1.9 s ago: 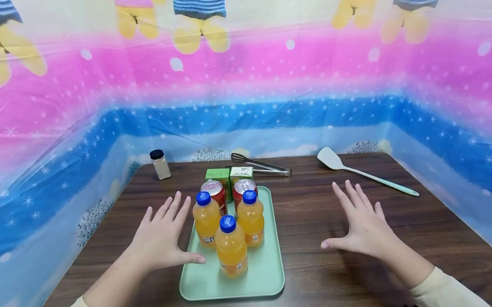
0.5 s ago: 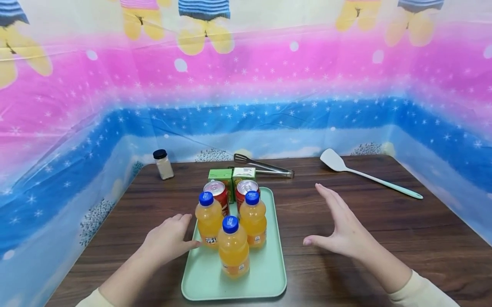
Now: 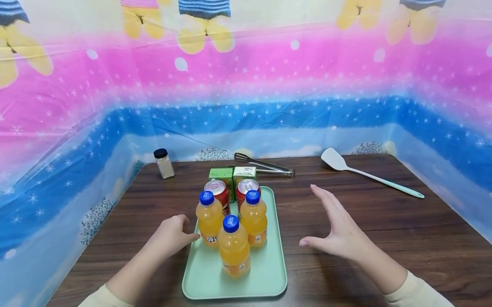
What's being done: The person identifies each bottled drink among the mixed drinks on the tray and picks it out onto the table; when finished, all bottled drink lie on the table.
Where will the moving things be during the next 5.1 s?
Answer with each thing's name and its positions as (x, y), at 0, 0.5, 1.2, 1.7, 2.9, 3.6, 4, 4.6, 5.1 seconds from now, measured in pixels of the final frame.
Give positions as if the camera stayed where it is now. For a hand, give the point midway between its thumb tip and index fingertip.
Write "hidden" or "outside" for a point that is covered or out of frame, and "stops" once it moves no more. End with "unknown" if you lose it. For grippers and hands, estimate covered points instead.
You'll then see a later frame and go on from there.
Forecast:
right hand: (298, 210) (287, 214) (274, 219) (263, 222) (247, 231) (238, 236) (230, 237) (226, 234) (226, 233)

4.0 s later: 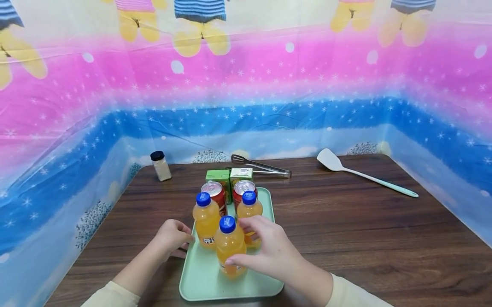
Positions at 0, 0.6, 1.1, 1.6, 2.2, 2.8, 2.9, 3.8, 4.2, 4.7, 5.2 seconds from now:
orange drink bottle with blue cap: (231, 247) (231, 247) (230, 247) (231, 247) (231, 247) (232, 246) (232, 246) (234, 246) (236, 248) (241, 251) (249, 251)
right hand: (227, 237) (222, 235) (223, 234) (224, 233) (224, 233) (225, 232) (225, 232) (226, 233) (229, 235) (232, 235) (240, 236)

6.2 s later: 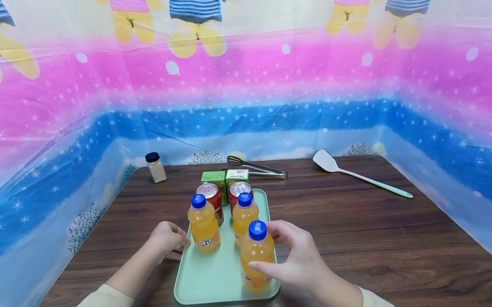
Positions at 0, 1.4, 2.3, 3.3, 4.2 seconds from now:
orange drink bottle with blue cap: (257, 256) (278, 256) (277, 254) (278, 236) (282, 217)
right hand: (249, 241) (270, 243) (269, 240) (271, 222) (275, 204)

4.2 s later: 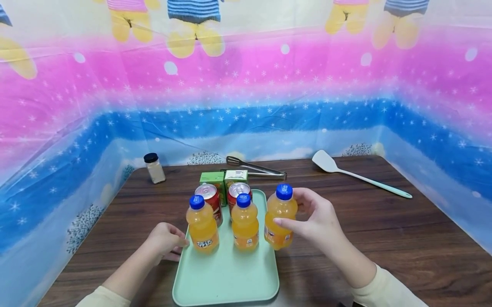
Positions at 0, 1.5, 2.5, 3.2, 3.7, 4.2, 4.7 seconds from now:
orange drink bottle with blue cap: (281, 217) (289, 202) stops
right hand: (274, 204) (283, 189) stops

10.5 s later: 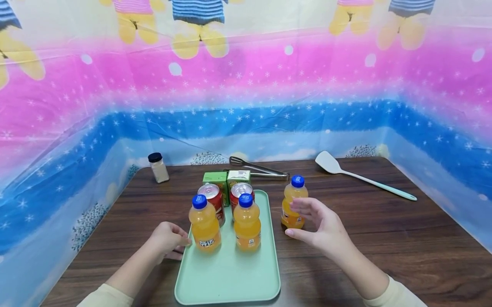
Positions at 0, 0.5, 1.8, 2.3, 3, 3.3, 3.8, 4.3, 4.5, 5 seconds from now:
right hand: (283, 213) (284, 214) (275, 208) (270, 206) (263, 204) (260, 203) (253, 204) (249, 205) (248, 206) (245, 208)

